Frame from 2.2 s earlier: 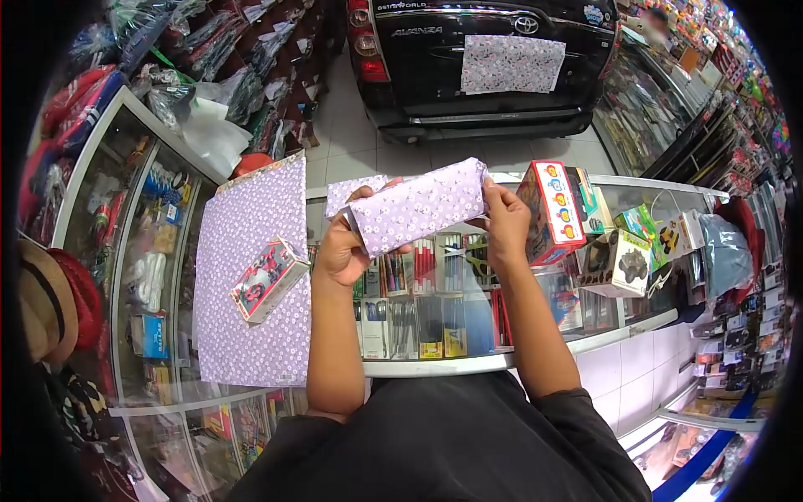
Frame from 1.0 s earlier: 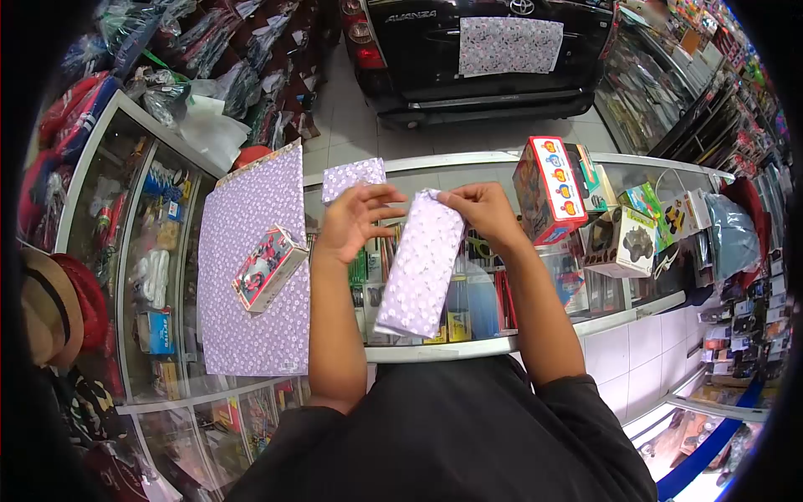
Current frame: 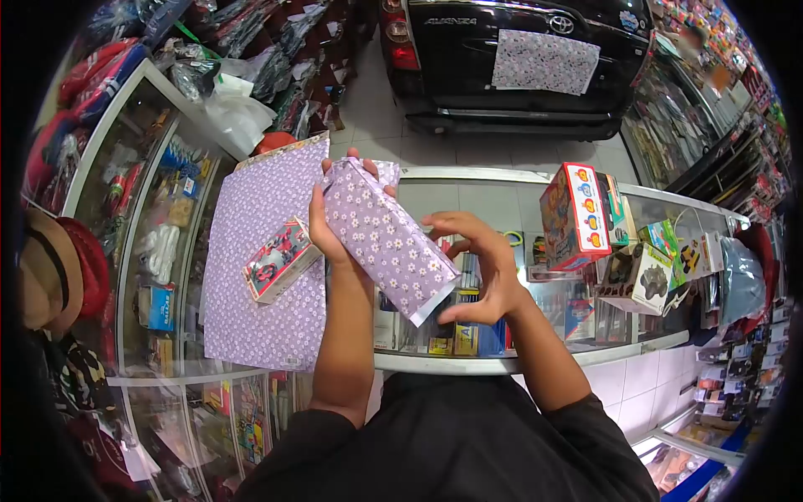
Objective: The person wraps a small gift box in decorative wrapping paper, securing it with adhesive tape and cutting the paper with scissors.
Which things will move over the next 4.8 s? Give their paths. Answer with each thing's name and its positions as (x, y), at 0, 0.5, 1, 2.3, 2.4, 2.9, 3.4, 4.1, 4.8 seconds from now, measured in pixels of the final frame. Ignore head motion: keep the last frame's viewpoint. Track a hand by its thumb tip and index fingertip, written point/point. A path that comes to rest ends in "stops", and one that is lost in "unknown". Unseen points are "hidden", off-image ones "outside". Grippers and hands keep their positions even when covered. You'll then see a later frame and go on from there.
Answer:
long gift box in purple floral paper: (386, 238) (372, 236) (372, 232) (426, 272) (429, 276) (437, 283) (434, 292) (436, 288) (512, 350)
left hand: (315, 190)/(328, 160) (296, 190)/(325, 150) (294, 188)/(333, 146) (409, 181)/(468, 208) (422, 183)/(476, 211) (439, 202)/(460, 221) (442, 222)/(443, 229) (444, 224)/(446, 226) (554, 308)/(551, 306)
right hand: (442, 311)/(437, 230) (424, 285)/(419, 237) (422, 279)/(419, 238) (478, 202)/(477, 203) (483, 199)/(478, 206) (469, 212)/(468, 227) (457, 226)/(465, 231) (559, 361)/(567, 362) (570, 370)/(594, 362)

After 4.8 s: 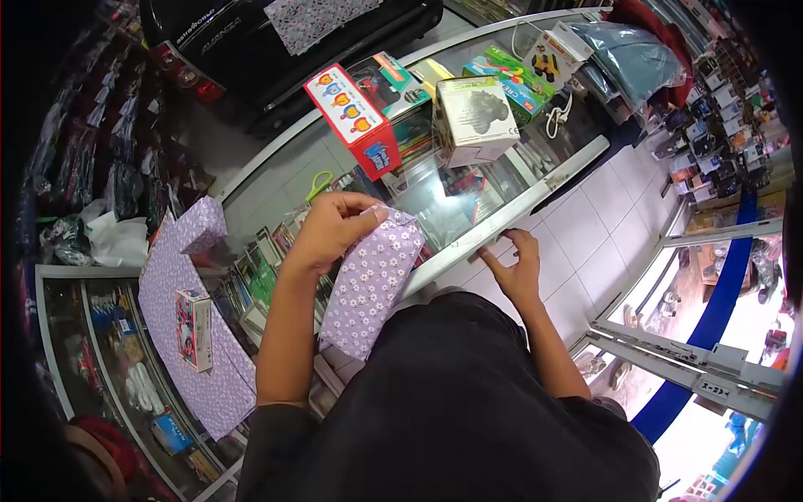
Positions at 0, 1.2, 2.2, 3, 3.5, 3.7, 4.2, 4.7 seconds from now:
long gift box in purple floral paper: (370, 282) (363, 284) (363, 284) (363, 285) (363, 290) (363, 290) (358, 295) (359, 297)
roll of clear adhesive tape: hidden (527, 253) (499, 271) (540, 241) hidden hidden hidden hidden
left hand: (382, 216)/(384, 214) (378, 219)/(380, 219) (380, 219)/(384, 217) (381, 220)/(385, 219) (382, 227)/(385, 224) (382, 229)/(386, 224) (382, 229)/(389, 202) (382, 237)/(392, 208)
right hand: (484, 254)/(506, 231) (511, 268)/(516, 240) (502, 256)/(493, 257) (525, 206)/(521, 215) (419, 252)/(442, 246) (413, 249)/(425, 236) (401, 237)/(401, 233) (407, 232)/(407, 229)

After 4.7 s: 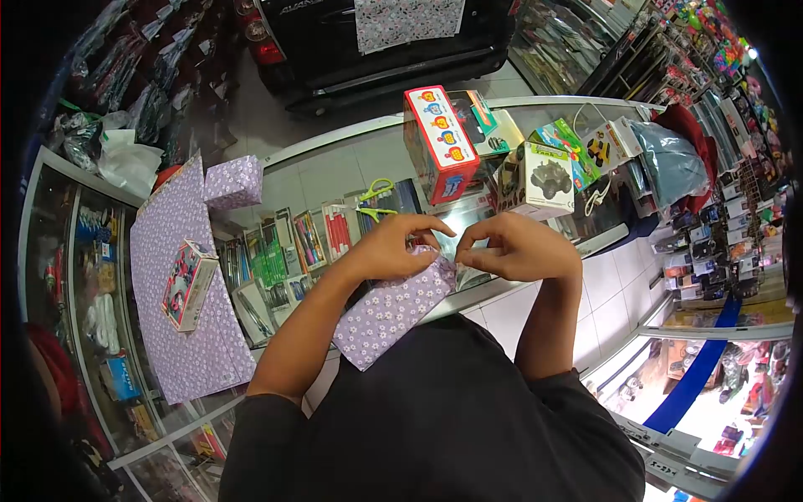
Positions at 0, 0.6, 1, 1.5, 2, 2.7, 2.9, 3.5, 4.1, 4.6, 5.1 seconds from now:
left hand: (433, 260)/(448, 237) (440, 258)/(454, 234) (443, 258)/(446, 246) (445, 260)/(437, 253) (443, 266)/(449, 251) (438, 281)/(445, 273) (438, 280)/(442, 273) (437, 280)/(440, 267) (439, 284)/(450, 265) (432, 289)/(454, 264) (433, 289)/(445, 265)
right hand: (470, 264)/(465, 260) (456, 260)/(453, 255) (457, 263)/(452, 259) (455, 269)/(458, 264) (468, 267)/(478, 267) (466, 280)/(477, 277) (466, 278)/(476, 276) (464, 277)/(474, 272) (458, 278)/(481, 265) (463, 279)/(477, 267) (462, 280)/(472, 270)

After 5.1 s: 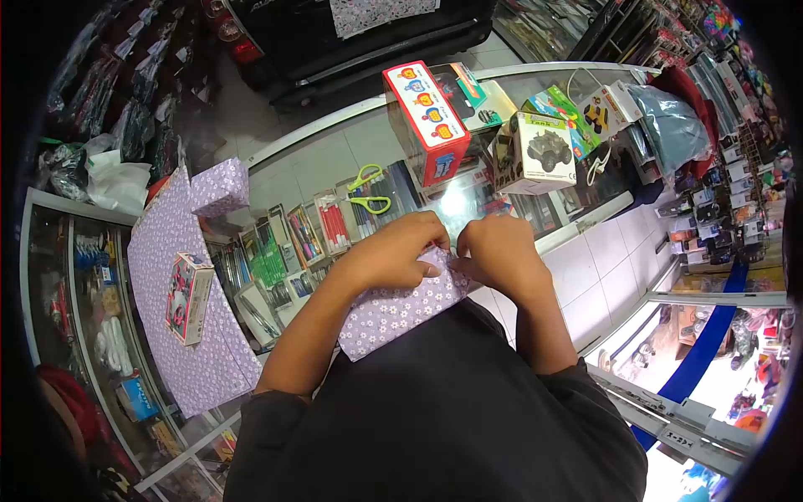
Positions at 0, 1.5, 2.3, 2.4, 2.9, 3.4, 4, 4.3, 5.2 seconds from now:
long gift box in purple floral paper: (401, 305) (397, 309) (393, 309) (392, 307) (391, 310) (379, 312) (353, 315) (347, 310) (262, 377)
roll of clear adhesive tape: hidden (461, 263) (458, 259) (460, 257) (455, 257) (456, 284) (452, 300) (441, 275) (311, 332)
left hand: (433, 276)/(444, 249) (427, 282)/(434, 269) (406, 285)/(415, 274) (407, 284)/(413, 273) (412, 284)/(427, 276) (417, 285)/(431, 263) (412, 325)/(413, 282) (397, 321)/(400, 278) (274, 272)/(280, 248)
right hand: (463, 263)/(473, 251) (465, 274)/(460, 254) (450, 290)/(439, 278) (449, 291)/(441, 277) (445, 277)/(451, 237) (450, 280)/(442, 269) (434, 269)/(432, 269) (429, 286)/(416, 274) (289, 306)/(281, 279)

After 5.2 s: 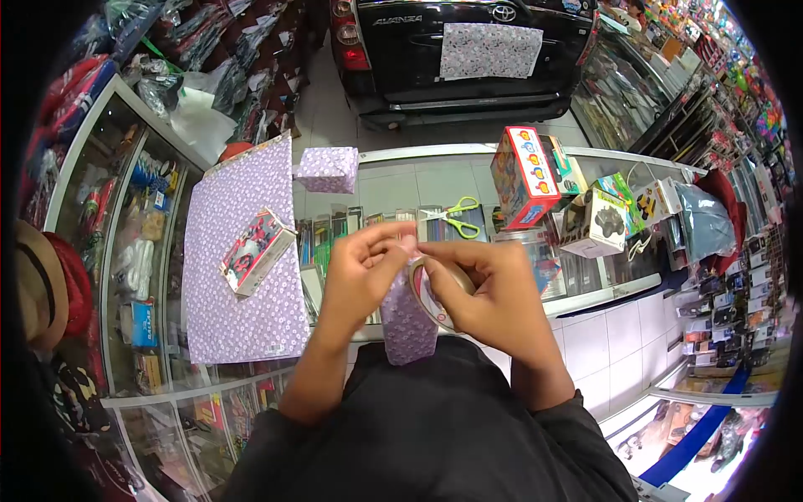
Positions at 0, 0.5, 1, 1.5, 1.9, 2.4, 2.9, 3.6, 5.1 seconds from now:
long gift box in purple floral paper: (408, 311) (389, 311) (395, 299) (398, 298) stops
roll of clear adhesive tape: (439, 295) (415, 279) (412, 312) (395, 223) (399, 215) (400, 214) (396, 207) (391, 200) (396, 198)
green-handled scissors: (452, 217) (452, 217) (452, 217) hidden hidden hidden (449, 217) (455, 231) (439, 238)
left hand: (410, 243)/(414, 230) (393, 253)/(390, 259) (408, 231)/(401, 239) (410, 232)/(411, 223) (403, 234)/(403, 229) (378, 233)/(383, 201) (408, 249)/(397, 169) (402, 238)/(399, 164) (401, 239)/(406, 163)
right hand: (432, 268)/(427, 247) (409, 315)/(409, 242) (393, 335)/(393, 285) (402, 233)/(397, 179) (407, 196)/(404, 188) (406, 188)/(401, 177) (470, 221)/(467, 199) (472, 239)/(472, 234) (453, 254)/(466, 236)

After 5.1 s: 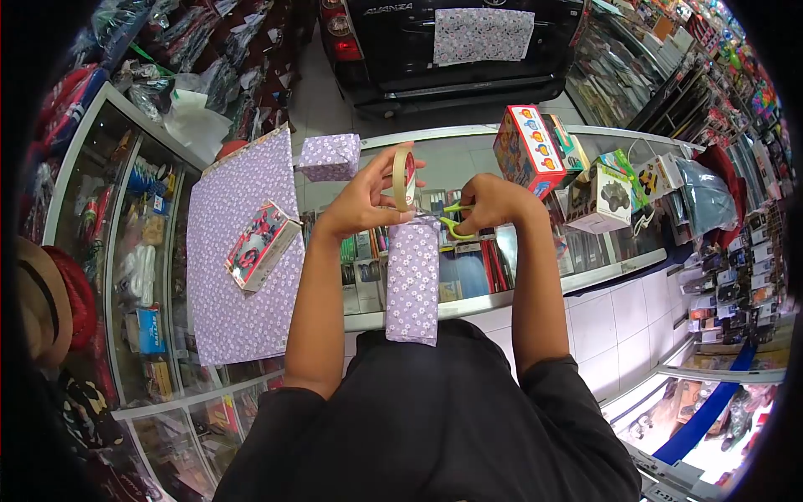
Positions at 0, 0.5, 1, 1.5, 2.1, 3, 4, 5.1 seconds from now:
roll of clear adhesive tape: (404, 179) (409, 179) (404, 171) (351, 171) (342, 239) (350, 238) (329, 240) (360, 300)
green-handled scissors: (447, 220) (438, 216) (438, 217) (463, 210) (464, 189) stops
left hand: (411, 221)/(412, 144) (411, 221)/(417, 144) (414, 215)/(413, 137) (386, 208)/(353, 138) (358, 256)/(338, 214) (365, 255)/(348, 212) (330, 270)/(337, 206) (371, 344)/(369, 252)
right hand: (462, 234)/(474, 216) (456, 228)/(461, 208) (452, 226)/(464, 212) (463, 230)/(488, 198) (470, 211)/(470, 213) (414, 215)/(417, 210) (413, 237)/(424, 212) (396, 352)/(396, 342)

